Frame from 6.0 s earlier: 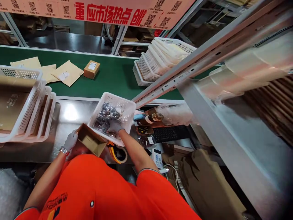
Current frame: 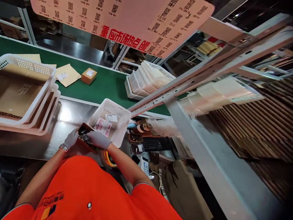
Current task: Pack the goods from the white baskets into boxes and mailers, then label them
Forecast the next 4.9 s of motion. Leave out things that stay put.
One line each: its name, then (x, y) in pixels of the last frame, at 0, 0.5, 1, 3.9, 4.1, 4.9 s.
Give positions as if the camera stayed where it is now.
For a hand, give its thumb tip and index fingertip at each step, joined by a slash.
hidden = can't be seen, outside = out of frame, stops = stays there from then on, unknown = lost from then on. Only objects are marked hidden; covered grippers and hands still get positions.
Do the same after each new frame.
pink printed card: (103, 126) (102, 127) (106, 123) (82, 133) (81, 132) hidden
right hand: (91, 138)/(87, 136) (103, 129)/(107, 124) (114, 128)/(110, 126) (87, 138)/(84, 132) (87, 139)/(86, 131) (84, 148)/(84, 139)

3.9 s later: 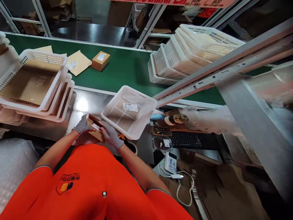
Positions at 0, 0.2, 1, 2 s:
small brown cardboard box: (96, 129) (96, 129) (96, 125) (99, 134)
yellow tape dispenser: (130, 145) (130, 145) (130, 145) (115, 145)
right hand: (101, 127)/(97, 122) (101, 129)/(100, 121) (99, 137)/(98, 129) (121, 148)/(117, 142)

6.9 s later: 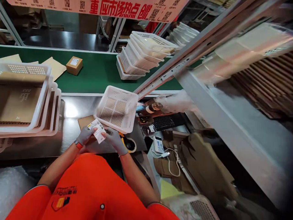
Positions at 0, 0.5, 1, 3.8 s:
white shipping label: (97, 131) (100, 134) (116, 146) (91, 129)

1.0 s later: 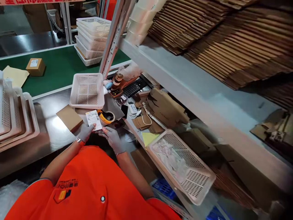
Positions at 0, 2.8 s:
white shipping label: (93, 120) (71, 118)
left hand: (97, 123)/(95, 122) (67, 133)/(67, 137)
right hand: (102, 127)/(99, 128) (72, 120)/(77, 122)

